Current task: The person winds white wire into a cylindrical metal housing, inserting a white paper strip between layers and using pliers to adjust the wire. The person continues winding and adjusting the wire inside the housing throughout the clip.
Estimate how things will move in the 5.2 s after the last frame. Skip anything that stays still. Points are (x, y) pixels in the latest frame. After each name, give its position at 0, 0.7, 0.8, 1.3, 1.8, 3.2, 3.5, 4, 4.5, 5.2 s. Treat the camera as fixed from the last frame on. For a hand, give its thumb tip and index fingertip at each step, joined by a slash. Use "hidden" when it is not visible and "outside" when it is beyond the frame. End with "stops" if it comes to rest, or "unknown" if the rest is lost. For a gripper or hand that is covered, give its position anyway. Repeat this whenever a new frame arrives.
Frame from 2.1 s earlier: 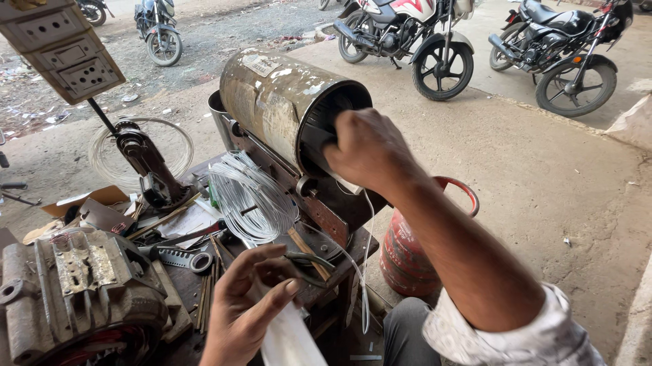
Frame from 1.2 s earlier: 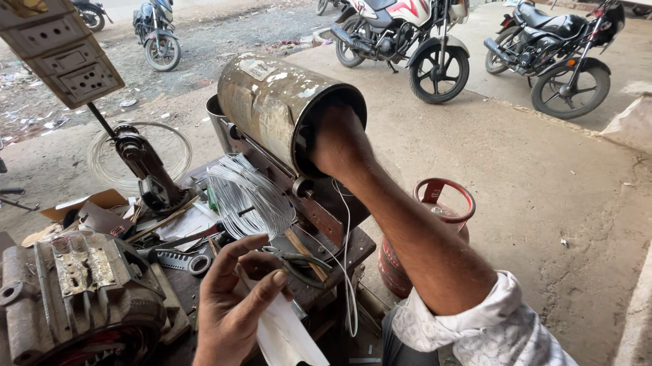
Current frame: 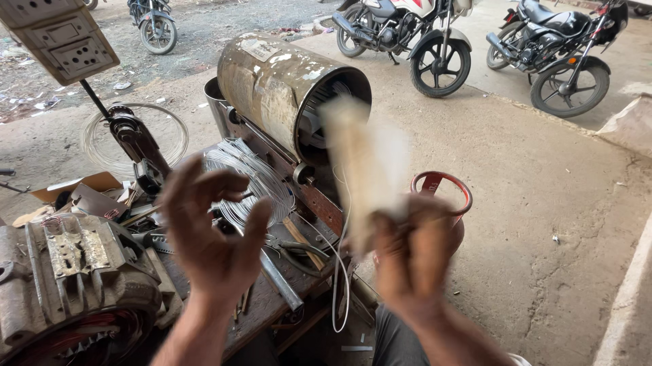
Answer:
white paper strip: (365, 171) (433, 171) (426, 169) (375, 147) (349, 132) (321, 114) (321, 115) (315, 117) stops
coil of white wire: (248, 188) (248, 188) (248, 188) (248, 188) (248, 188) (248, 188) (248, 188) (248, 188) (211, 197) (203, 286)
left hand: (266, 195)/(198, 154) (314, 107)/(344, 73) (325, 97)/(365, 66) (367, 75)/(376, 17) (378, 48)/(365, 4) (368, 69)/(366, 27) (363, 73)/(363, 32) (223, 88)/(211, 54) (230, 142)/(234, 127) (200, 242)/(204, 226)
right hand: (379, 219)/(388, 202) (449, 187)/(454, 167) (448, 186)/(452, 167) (409, 155)/(398, 140) (400, 166)/(374, 143) (339, 134)/(332, 123) (341, 139)/(337, 126) (397, 183)/(404, 174) (414, 244)/(416, 235) (381, 268)/(383, 262)

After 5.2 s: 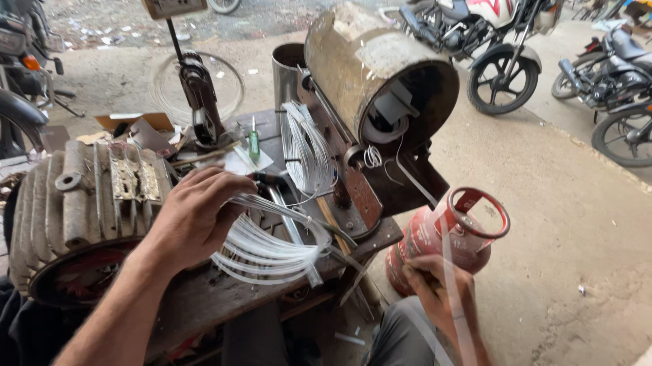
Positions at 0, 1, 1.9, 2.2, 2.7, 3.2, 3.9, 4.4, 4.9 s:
coil of white wire: (270, 239) (351, 294) (386, 280) (426, 303) (457, 273) (447, 254) (420, 212) (480, 234) (437, 212)
left hand: (246, 200)/(253, 184) (354, 344)/(384, 333) (386, 316)/(429, 274) (415, 330)/(459, 300) (417, 205)/(429, 145) (421, 310)/(443, 245) (439, 215)/(455, 137) (387, 175)/(409, 93) (400, 152)/(421, 83)
right hand: (407, 270)/(410, 265) (386, 260)/(387, 239) (411, 288)/(431, 251) (463, 279)/(472, 255) (422, 212)/(446, 163) (455, 175)/(452, 160) (394, 311)/(459, 212) (462, 228)/(474, 201) (364, 204)/(366, 173)

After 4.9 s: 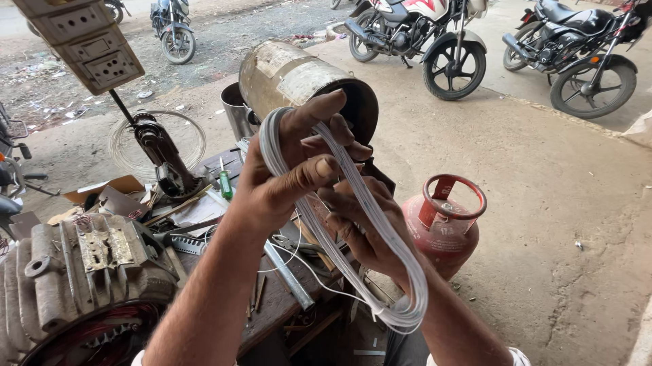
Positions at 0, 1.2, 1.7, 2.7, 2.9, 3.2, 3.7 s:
coil of white wire: (344, 219) (390, 187) (353, 220) (344, 233) (342, 231) (346, 237) (346, 250)
left hand: (326, 169)/(333, 103) (358, 238)/(349, 199) (294, 214)/(290, 204) (287, 132)/(281, 123) (278, 140)/(278, 120) (285, 195)/(296, 183) (284, 207)/(289, 195)
right hand: (324, 219)/(317, 191) (378, 154)/(382, 149) (355, 174)/(361, 167) (350, 186)/(352, 181) (348, 186)/(352, 180) (349, 191)/(351, 186) (353, 206)/(357, 201)

